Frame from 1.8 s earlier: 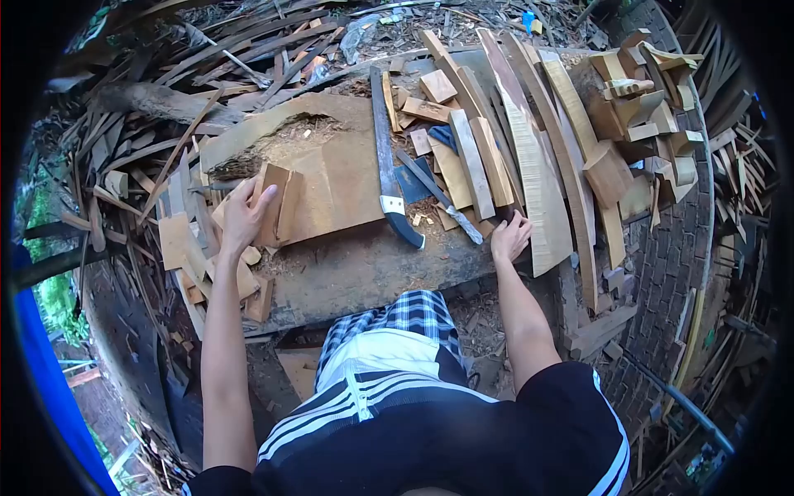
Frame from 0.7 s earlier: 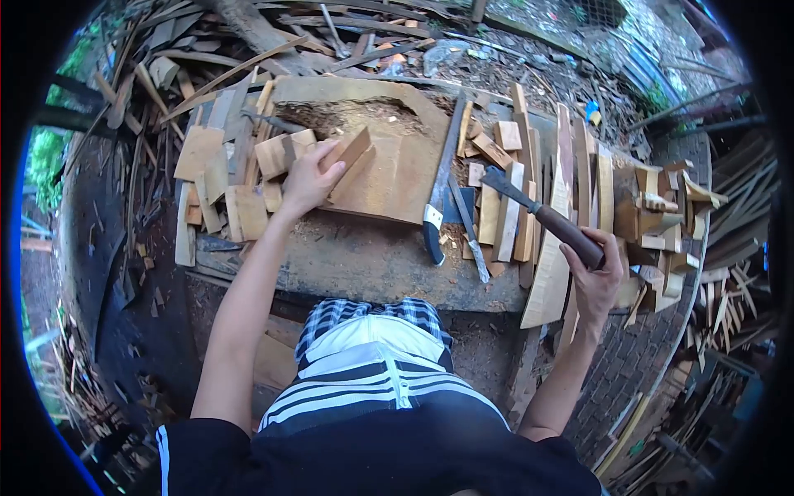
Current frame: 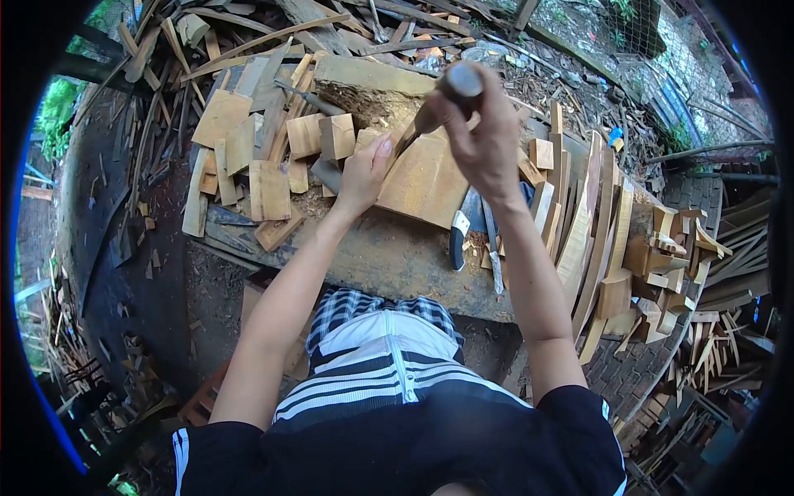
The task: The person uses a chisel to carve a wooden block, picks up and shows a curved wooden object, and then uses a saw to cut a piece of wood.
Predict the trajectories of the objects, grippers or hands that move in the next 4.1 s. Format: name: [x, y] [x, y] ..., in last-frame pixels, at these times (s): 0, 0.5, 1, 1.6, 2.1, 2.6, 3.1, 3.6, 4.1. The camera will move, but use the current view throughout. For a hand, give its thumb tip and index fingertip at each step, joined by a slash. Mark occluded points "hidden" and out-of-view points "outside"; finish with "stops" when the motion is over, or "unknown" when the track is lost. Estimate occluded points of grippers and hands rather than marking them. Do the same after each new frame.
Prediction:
grooved wooden block: [395, 146] [399, 149] [379, 143] [376, 152] [370, 167] [386, 163] [374, 163] [378, 168] [382, 167]
wooden-handled chisel: [434, 109] [429, 87] [351, 43] [330, 44] [518, 142] [494, 175] [444, 161] [449, 183] [394, 114]
left hand: [388, 142]/[390, 133] [395, 163]/[391, 133] [379, 158]/[368, 132] [376, 159]/[363, 132] [347, 155]/[348, 148] [344, 146]/[319, 137] [359, 188]/[352, 183] [347, 154]/[347, 142] [371, 154]/[359, 128]
right hand: [422, 106]/[450, 81] [403, 65]/[413, 79] [327, 50]/[336, 47] [306, 46]/[325, 65] [569, 115]/[567, 129] [544, 137]/[545, 144] [481, 117]/[484, 122] [488, 144]/[478, 158] [392, 71]/[385, 86]

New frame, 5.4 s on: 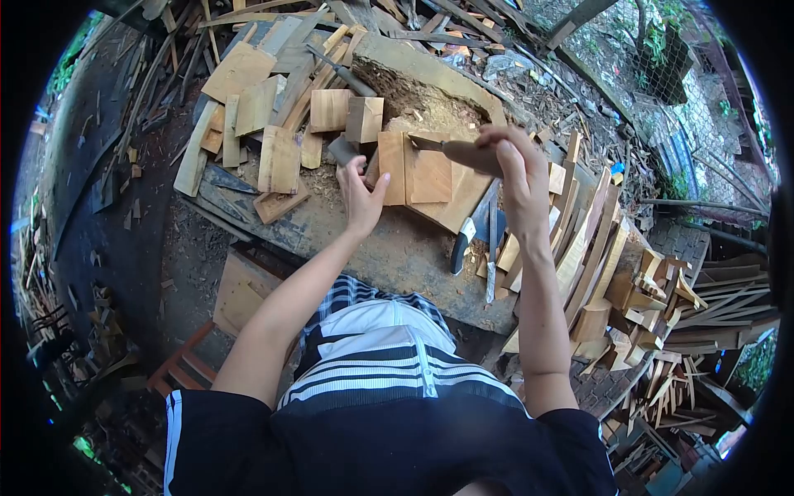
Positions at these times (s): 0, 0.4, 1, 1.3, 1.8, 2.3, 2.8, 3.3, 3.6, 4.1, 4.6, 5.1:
wooden-handled chisel: [464, 153] [437, 212] [503, 264] [491, 265] [485, 267] [476, 284] stops
left hand: [389, 177]/[366, 156] [389, 186]/[361, 167] [385, 186]/[374, 173] [391, 202]/[382, 193] [372, 227]/[370, 220] [396, 191]/[395, 193] [349, 228]/[341, 220] [298, 255]/[302, 252] [366, 156]/[362, 150] [393, 181]/[390, 177] [403, 187]/[397, 185] [421, 197]/[410, 198]
right hand: [501, 143]/[489, 139] [442, 257]/[448, 245] [484, 285]/[486, 288] [472, 292]/[481, 290] [472, 305]/[484, 292] [470, 318]/[473, 312] [456, 338]/[457, 334] [438, 356]/[439, 351] [441, 387]/[445, 381] [423, 404]/[425, 399] [472, 384]/[475, 379] [556, 356]/[552, 357]

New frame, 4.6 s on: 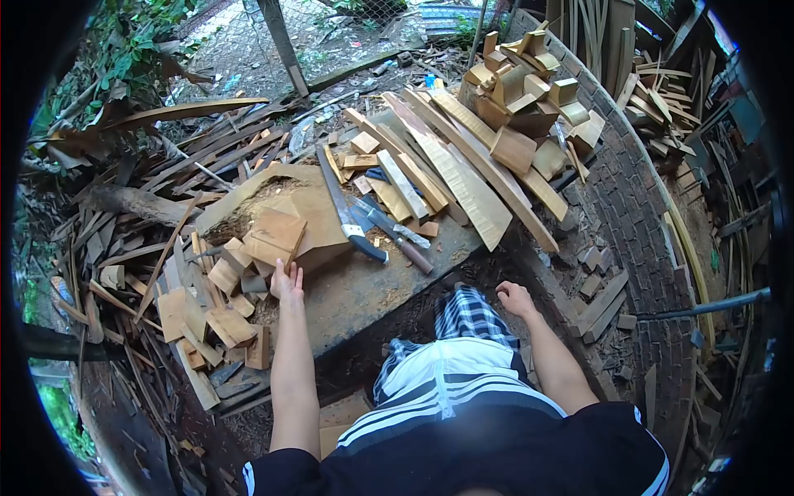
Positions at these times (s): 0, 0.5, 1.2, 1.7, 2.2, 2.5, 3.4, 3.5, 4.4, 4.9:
curved L-shaped wooden piece: [567, 102] [567, 102] [567, 102] [566, 109] [435, 172] [402, 277] [361, 359] [349, 337] [301, 440] outside
left hand: [277, 258]/[279, 263] [294, 251]/[298, 261] [340, 261]/[335, 264] [454, 188]/[443, 187] [423, 181]/[389, 168] [394, 284]/[335, 269] [353, 402]/[341, 370] [340, 384]/[326, 347] [288, 474]/[258, 437] outside
right hand: [500, 295]/[499, 290] [519, 198]/[520, 203] [572, 114]/[566, 117] [572, 128]/[567, 129] [495, 195]/[461, 193] [442, 226]/[398, 219] [396, 268]/[364, 283] [382, 255]/[366, 285] [422, 236]/[406, 238] [428, 245]/[413, 250]

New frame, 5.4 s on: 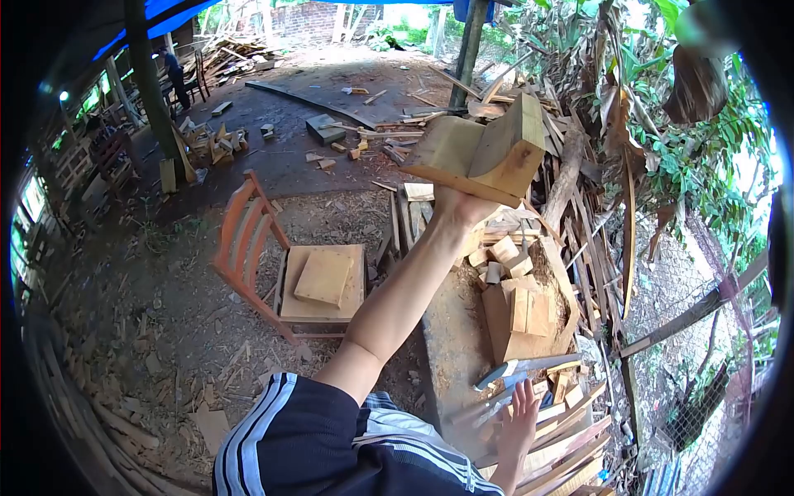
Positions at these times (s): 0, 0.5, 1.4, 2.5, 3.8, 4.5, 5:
curved L-shaped wooden piece: [479, 154] [483, 159] [465, 173] [453, 178] [452, 185] [478, 217] [505, 237]
left hand: [455, 134]/[493, 128] [462, 139]/[500, 134] [440, 156]/[477, 150] [429, 171]/[463, 155] [424, 171]/[462, 157] [455, 208]/[492, 197] [473, 241]/[500, 227]
right hand: [540, 401]/[529, 381] [548, 397]/[532, 381] [541, 400]/[520, 386] [502, 398]/[498, 389] [501, 399]/[498, 389] [492, 317]/[514, 288] [504, 285]/[532, 270]

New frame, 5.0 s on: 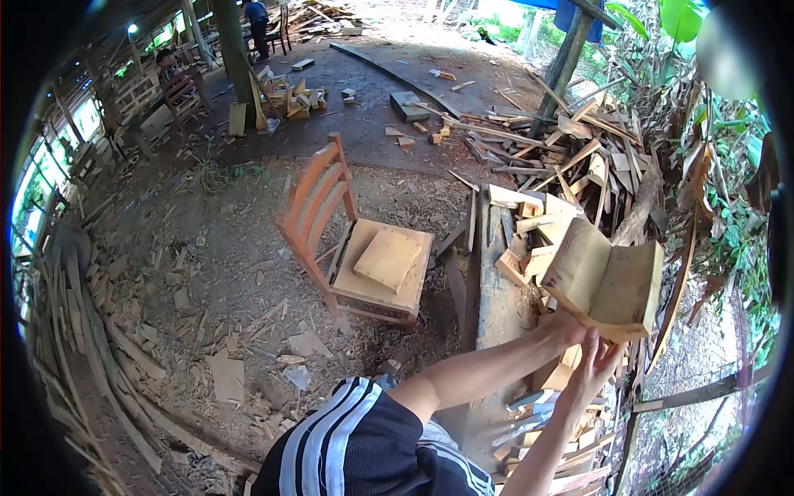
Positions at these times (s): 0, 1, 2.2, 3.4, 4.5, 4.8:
curved L-shaped wooden piece: [604, 283] [634, 354] [624, 419] outside outside outside
left hand: [570, 275]/[600, 271] [615, 314]/[622, 324] [606, 408]/[623, 389] [588, 477]/[581, 476] [469, 376]/[463, 370] [434, 324]/[432, 322]
right hand: [597, 332]/[618, 321] [651, 400]/[669, 386] [599, 455]/[596, 441] outside [503, 474]/[495, 470] [500, 420]/[498, 419]

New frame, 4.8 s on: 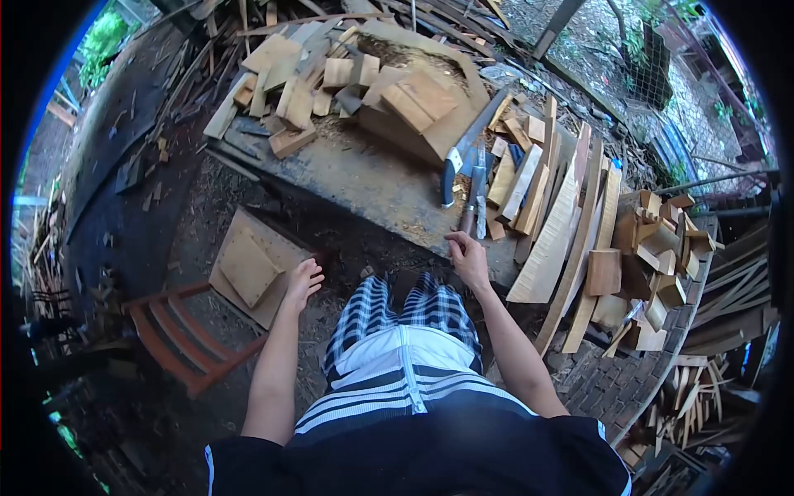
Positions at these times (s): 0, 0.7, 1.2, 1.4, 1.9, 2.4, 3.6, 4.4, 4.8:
grooved wooden block: [419, 99] [419, 99] [420, 102] [423, 95] [414, 79] [414, 86] [409, 92] stops
black-handled hand saw: [466, 144] [466, 144] [466, 144] [466, 144] [466, 144] [466, 144] [408, 123] [408, 138] [402, 110]
left hand: [313, 264]/[314, 260] [322, 231]/[324, 228] [355, 163]/[357, 166] [388, 125]/[391, 144] [380, 106]/[379, 120] [405, 77]/[413, 64] [385, 76]/[377, 72] stops
right hand: [451, 241]/[449, 240] [416, 219]/[414, 216] [443, 103]/[453, 102] [434, 116]/[446, 121] [424, 111]/[434, 108] [423, 176]/[442, 170] [421, 178]/[433, 164] [417, 189]/[434, 173] [405, 147]/[416, 137]

